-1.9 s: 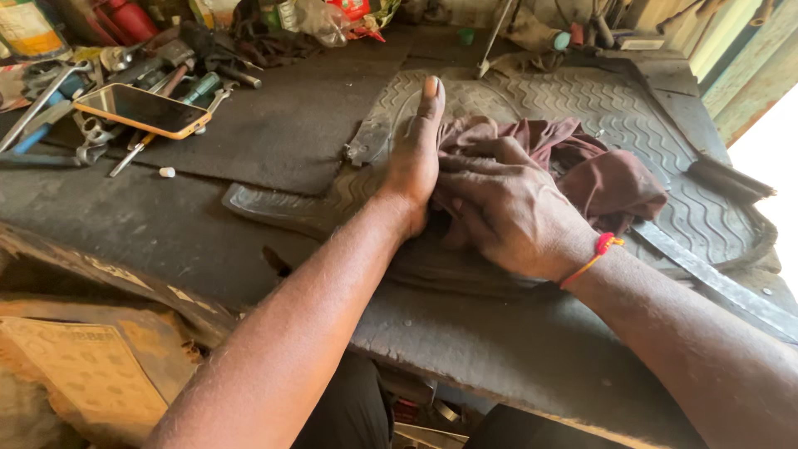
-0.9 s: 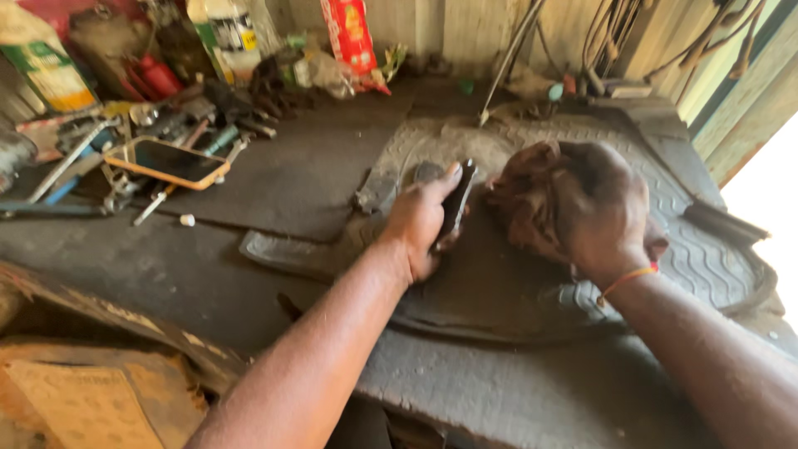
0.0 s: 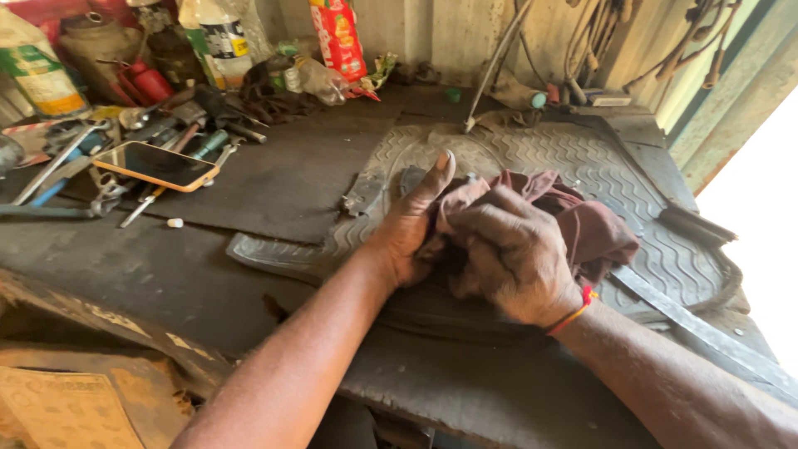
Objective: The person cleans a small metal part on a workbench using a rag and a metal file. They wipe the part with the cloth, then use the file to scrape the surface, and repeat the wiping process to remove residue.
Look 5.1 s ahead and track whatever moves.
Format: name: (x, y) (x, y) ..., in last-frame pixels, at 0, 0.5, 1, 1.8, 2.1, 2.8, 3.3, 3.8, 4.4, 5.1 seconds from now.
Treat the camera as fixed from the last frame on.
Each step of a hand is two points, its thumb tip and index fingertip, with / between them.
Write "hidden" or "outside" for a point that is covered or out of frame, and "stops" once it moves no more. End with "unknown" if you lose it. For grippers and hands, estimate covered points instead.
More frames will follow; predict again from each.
maroon cloth rag: (549, 222) (577, 224) (545, 228) (603, 172) (528, 204) (612, 109) (533, 164) (548, 162) stops
dark metal brake pad: (435, 237) (437, 221) (429, 202) (429, 220) (440, 214) (474, 219) (370, 168) (417, 181) (434, 185) (434, 185)
brake pad with silver back: (363, 195) (363, 195) (363, 195) (363, 195) (363, 195) (363, 195) hidden hidden (381, 182) (418, 233)
brake pad with grey back: hidden hidden hidden hidden hidden hidden hidden (613, 214) (643, 178) (496, 257)
left hand: (442, 155)/(480, 194) (445, 164)/(449, 178) (438, 171)/(452, 178) (431, 167)/(440, 178) (428, 164)/(446, 177) (510, 238)/(494, 192) (392, 149)/(390, 152) (409, 159)/(404, 143) (388, 189)/(368, 183) (418, 254)/(382, 183)
right hand: (478, 240)/(454, 221) (500, 220)/(478, 200) (446, 285)/(417, 253) (664, 118)/(680, 91) (558, 228)/(533, 198) (605, 135)/(632, 89) (535, 181)/(548, 155) (489, 233)/(495, 191) (592, 200)/(622, 176) (506, 275)/(494, 235)

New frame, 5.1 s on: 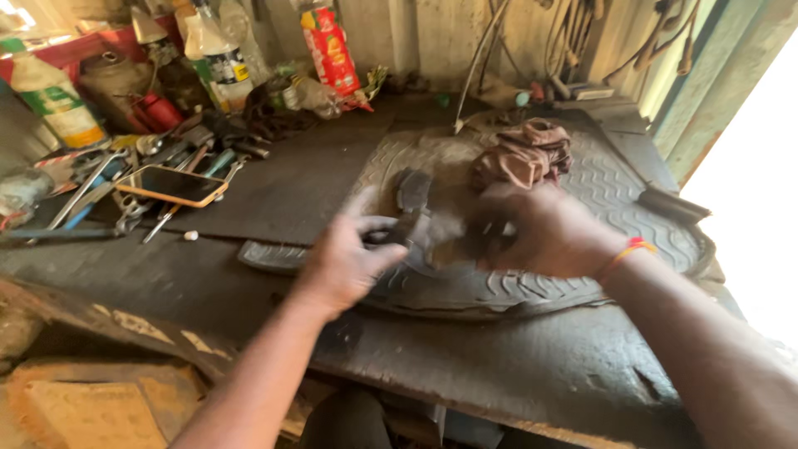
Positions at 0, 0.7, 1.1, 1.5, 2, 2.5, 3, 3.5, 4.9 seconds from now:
maroon cloth rag: (526, 156) (518, 160) (535, 164) (514, 164) (525, 162) (529, 175) (529, 175) (517, 166) (522, 195)
brake pad with silver back: (404, 232) (394, 238) (392, 241) (425, 225) (456, 210) (437, 201) (445, 192) (434, 218) (432, 220)
left hand: (404, 251)/(369, 189) (397, 270)/(379, 198) (393, 266)/(372, 190) (405, 233)/(401, 163) (439, 197)/(439, 168) (407, 173)/(421, 167) (434, 184)/(444, 167) (423, 182)/(445, 187) (416, 181)/(438, 185)
right hand: (484, 265)/(474, 230) (533, 197)/(541, 189) (606, 140)/(615, 106) (518, 176)/(514, 166) (492, 212)/(488, 187) (445, 250)/(452, 212) (446, 244)/(460, 225) (510, 206)/(508, 200) (577, 161)/(616, 117)

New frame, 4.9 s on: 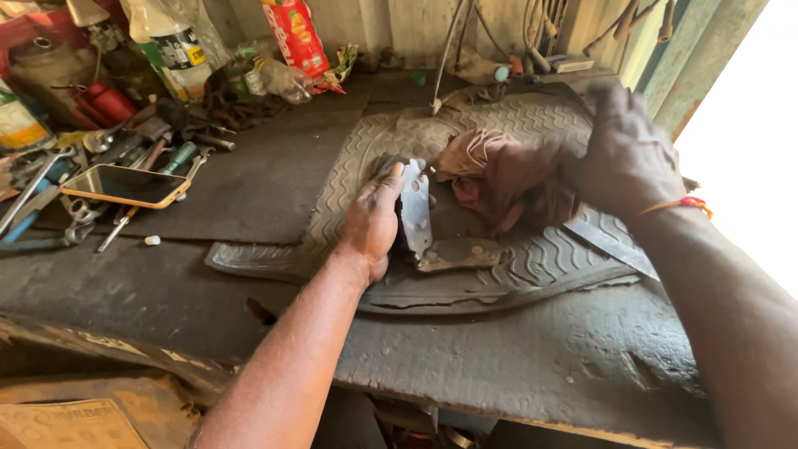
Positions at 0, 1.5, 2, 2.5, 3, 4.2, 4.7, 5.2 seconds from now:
maroon cloth rag: (509, 177) (532, 122) stops
long flat metal blade (file): (614, 249) (605, 225) (554, 233) (542, 234) (550, 222) (526, 244) (520, 242) (528, 237)
brake pad with silver back: (415, 210) (406, 212) (401, 208) stops
left hand: (396, 168)/(420, 171) (393, 166)/(424, 168) (379, 161)/(405, 172) (378, 162)/(406, 175) (378, 162)/(406, 173) (370, 163)/(400, 166) (371, 164)/(403, 167) (374, 166)/(403, 173)
right hand: (566, 138)/(604, 89) (477, 195)/(479, 181) (435, 239)/(422, 225) (432, 243)/(424, 232) (437, 219)/(435, 210) (411, 260)/(413, 249) (415, 234)/(419, 225) (417, 235)/(424, 225)

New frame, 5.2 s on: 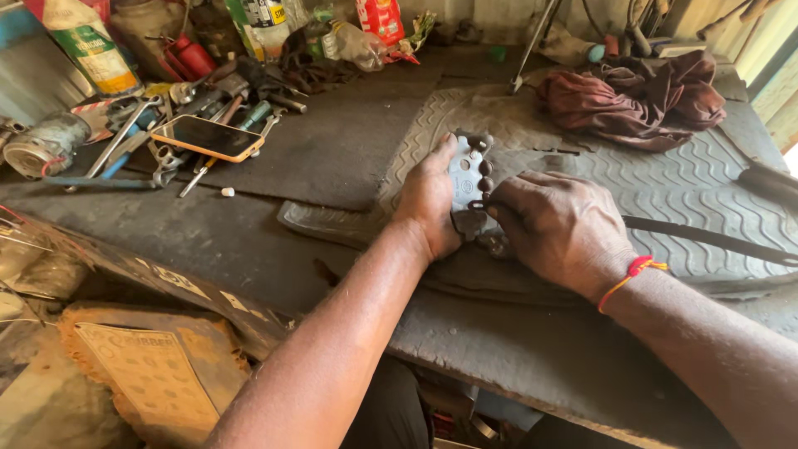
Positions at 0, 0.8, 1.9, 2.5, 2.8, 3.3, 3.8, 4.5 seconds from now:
long flat metal blade (file): (648, 224) (644, 211) (664, 223) (685, 200) (670, 214) (682, 206) (672, 228) (679, 218)
brake pad with silver back: (468, 185) (464, 188) (470, 194) (489, 192) (482, 199) (485, 200) stops
left hand: (449, 136)/(480, 146) (448, 135)/(481, 142) (461, 133)/(490, 146) (487, 143)/(514, 147) (487, 146)/(511, 156) (482, 137)/(512, 162) (481, 127)/(478, 134) (475, 119)/(493, 128)
right hand: (494, 213)/(502, 203) (496, 232)/(490, 211) (505, 202)/(515, 194) (522, 180)/(527, 169) (517, 208)/(514, 195) (528, 188)/(525, 175) (515, 189)/(527, 184) (525, 189)/(533, 181)

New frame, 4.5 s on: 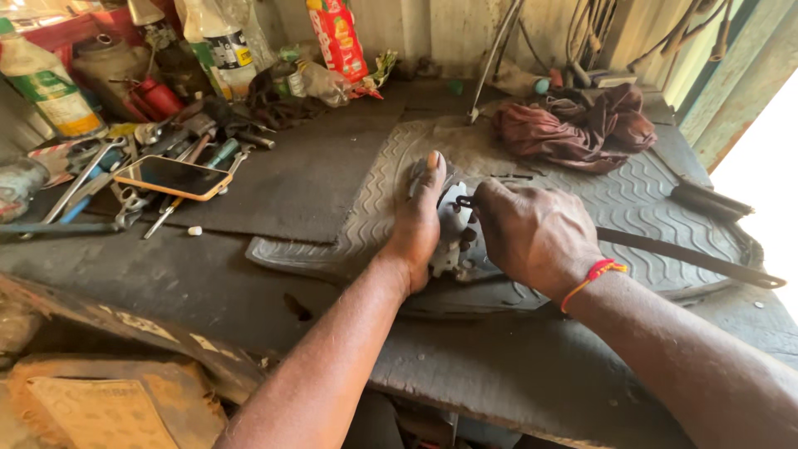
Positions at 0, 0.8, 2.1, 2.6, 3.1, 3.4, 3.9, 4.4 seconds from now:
long flat metal blade (file): (617, 237) (623, 238) (619, 226) (617, 258) (609, 246) (615, 241) stops
left hand: (433, 153)/(451, 160) (433, 153)/(454, 156) (435, 156)/(466, 181) (436, 154)/(466, 179) (427, 150)/(466, 193) (435, 150)/(467, 182) (426, 150)/(457, 168) (427, 149)/(472, 199)
right hand: (482, 216)/(489, 208) (483, 210)/(492, 204) (486, 219)/(487, 211) (480, 214)/(493, 208) (469, 225)/(475, 216) (477, 222)/(484, 214) (475, 226)/(481, 218) (478, 220)/(485, 214)

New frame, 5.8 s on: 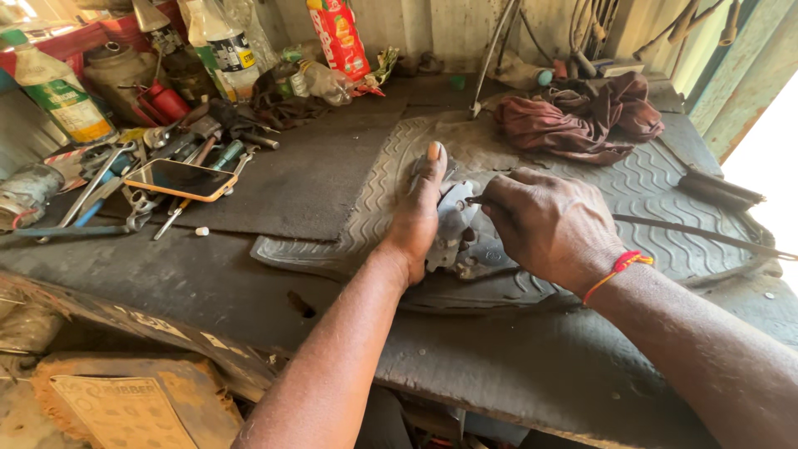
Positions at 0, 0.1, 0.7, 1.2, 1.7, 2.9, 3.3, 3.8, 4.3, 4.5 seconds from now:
long flat metal blade (file): (632, 220) (633, 218) (629, 220) (623, 238) (615, 240) (715, 220) (744, 218) (732, 217) (666, 212) (656, 216)
brake pad with silver back: (451, 224) (452, 225) (459, 226) (451, 224) (456, 228) (426, 179) (445, 179) (393, 206) stops
brake pad with grey back: (485, 258) (485, 258) (485, 258) (485, 258) (485, 258) (485, 258) (485, 258) (495, 249) (472, 229) (473, 227)
left hand: (431, 148)/(466, 168) (433, 148)/(464, 167) (445, 150)/(471, 195) (430, 151)/(457, 165) (434, 149)/(471, 175) (433, 168)/(428, 165) (466, 190)/(451, 170) (494, 271)/(475, 228) (475, 253)/(467, 213) (477, 252)/(473, 212)
right hand: (487, 212)/(489, 201) (485, 214)/(489, 202) (487, 218)/(491, 212) (480, 209)/(488, 200) (476, 210)/(488, 204) (545, 152)/(542, 144) (565, 149)/(581, 145) (557, 162)/(562, 152) (517, 223)/(517, 216) (507, 227)/(512, 221)

